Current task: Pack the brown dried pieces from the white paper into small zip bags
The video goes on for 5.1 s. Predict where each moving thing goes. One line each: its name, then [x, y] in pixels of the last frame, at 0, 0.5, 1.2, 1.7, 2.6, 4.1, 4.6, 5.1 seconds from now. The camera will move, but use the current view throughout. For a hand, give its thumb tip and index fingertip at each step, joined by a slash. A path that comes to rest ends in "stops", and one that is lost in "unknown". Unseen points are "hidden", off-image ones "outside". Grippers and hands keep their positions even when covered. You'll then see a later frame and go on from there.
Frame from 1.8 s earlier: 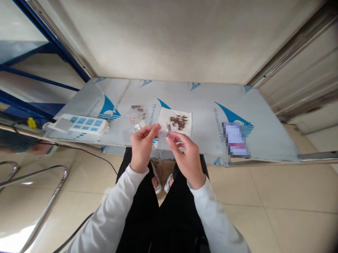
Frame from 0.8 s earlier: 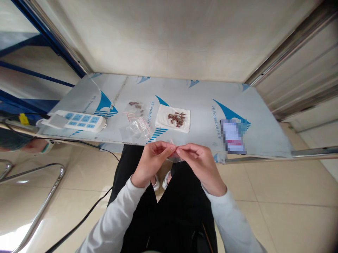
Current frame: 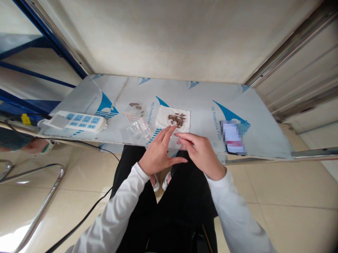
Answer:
small clear zip bag: [178, 143] [183, 124] [175, 113] [179, 111] [176, 111] hidden hidden hidden
small clear zip bag: [134, 108] [134, 108] [134, 108] [134, 108] [134, 108] [132, 108] [154, 139] [164, 154]
left hand: [185, 159]/[178, 128] [186, 134]/[184, 115] [173, 115]/[175, 114] [175, 116]/[176, 119] [171, 111]/[172, 115] [133, 114]/[134, 115] [151, 128]/[151, 129] [170, 149]/[169, 152]
right hand: [183, 139]/[174, 135] [186, 126]/[182, 120] [193, 139]/[189, 135] [189, 146]/[186, 142] [186, 148]/[183, 144] [183, 153]/[180, 150] [168, 142]/[165, 137] [170, 153]/[164, 154]

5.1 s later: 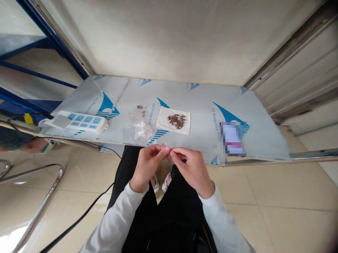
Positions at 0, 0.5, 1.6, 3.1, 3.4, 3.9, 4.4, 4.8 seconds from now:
small clear zip bag: [168, 153] [174, 158] [184, 129] [180, 115] [177, 114] [143, 130] hidden hidden
small clear zip bag: [138, 111] [138, 111] [138, 111] [138, 111] [138, 111] [138, 111] [140, 110] [147, 108]
left hand: [172, 149]/[170, 152] [170, 157]/[167, 162] [188, 139]/[188, 123] [179, 121]/[179, 122] [172, 119]/[177, 114] [145, 121]/[136, 110] [140, 113]/[141, 110] [145, 103]/[143, 112]
right hand: [172, 152]/[166, 154] [180, 152]/[176, 150] [190, 130]/[186, 128] [191, 147]/[186, 143] [190, 148]/[186, 145] [187, 151]/[183, 148] [188, 152]/[184, 149] [186, 147]/[182, 142]

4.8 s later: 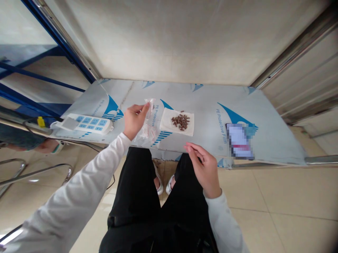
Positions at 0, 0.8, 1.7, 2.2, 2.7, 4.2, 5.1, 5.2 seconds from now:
small clear zip bag: [150, 110] [180, 152] [178, 165] [178, 159] [184, 149] [184, 117] hidden hidden
left hand: [148, 105]/[146, 114] [181, 151]/[178, 152] [181, 159]/[178, 166] [176, 158]/[173, 165] [193, 159]/[190, 130] [179, 117]/[180, 118] [134, 111]/[133, 107] unknown
right hand: [189, 149]/[185, 144] [184, 155]/[184, 159] [182, 163]/[178, 165] [185, 163]/[178, 162] [191, 148]/[182, 143] [190, 164]/[185, 160] [189, 167]/[184, 164] [188, 169]/[184, 165]

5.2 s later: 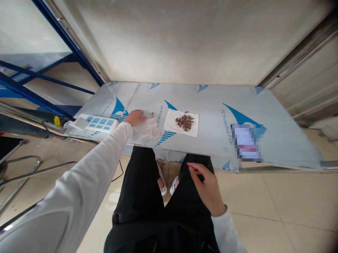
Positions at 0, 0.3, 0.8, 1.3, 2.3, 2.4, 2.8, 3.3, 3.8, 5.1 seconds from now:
small clear zip bag: [147, 116] [146, 114] [160, 135] [171, 167] [170, 179] [172, 177] [173, 172] [182, 156] [187, 120] hidden
right hand: [192, 168]/[187, 165] [193, 169]/[188, 165] [179, 151]/[178, 141] [179, 169]/[173, 163] [176, 178]/[174, 187] [181, 174]/[177, 176] [181, 174]/[174, 169] [184, 161]/[181, 153] [201, 145]/[199, 139] [194, 166]/[191, 161]

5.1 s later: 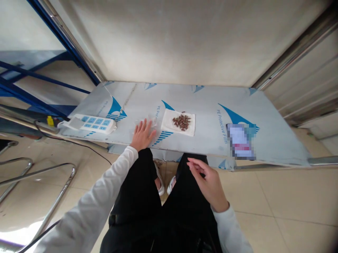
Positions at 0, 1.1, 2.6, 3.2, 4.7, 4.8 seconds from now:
small clear zip bag: [147, 130] [167, 155] [168, 187] [169, 181] [165, 172] [166, 166]
left hand: [154, 131]/[150, 121] [172, 165]/[178, 159] [184, 202]/[176, 196] [179, 186]/[174, 177] [172, 172]/[168, 164] [172, 165]/[168, 158]
right hand: [191, 164]/[188, 160] [178, 153]/[174, 153] [175, 196]/[173, 190] [179, 164]/[177, 161] [185, 118]/[182, 119] [185, 118]/[182, 118]

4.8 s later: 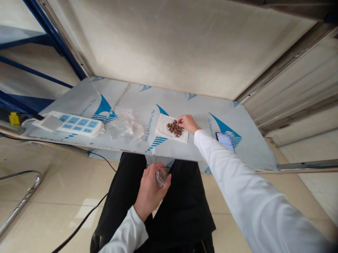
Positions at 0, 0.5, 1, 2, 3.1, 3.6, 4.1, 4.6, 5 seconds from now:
small clear zip bag: [161, 175] [171, 133] [179, 135] [167, 139] [177, 137] [175, 139] [174, 150] [174, 155] [177, 159]
pinch of brown dried pieces: [178, 123] [174, 131] [177, 133] hidden [179, 149] [172, 149] [174, 156] [173, 165] [177, 172]
left hand: [167, 175]/[163, 167] [180, 136]/[175, 128] [187, 136]/[182, 129] [175, 138]/[170, 132] [160, 128]/[165, 124] [172, 131]/[171, 133] [172, 142]/[170, 143] [173, 143]/[172, 146] [173, 141]/[170, 147]
right hand: [179, 125]/[176, 124] [177, 133]/[175, 129] [178, 133]/[175, 131] [184, 129]/[181, 130] [186, 131]/[184, 128] [183, 134]/[182, 128] [176, 147]/[177, 144] [178, 145]/[177, 145] [178, 144]/[179, 148]

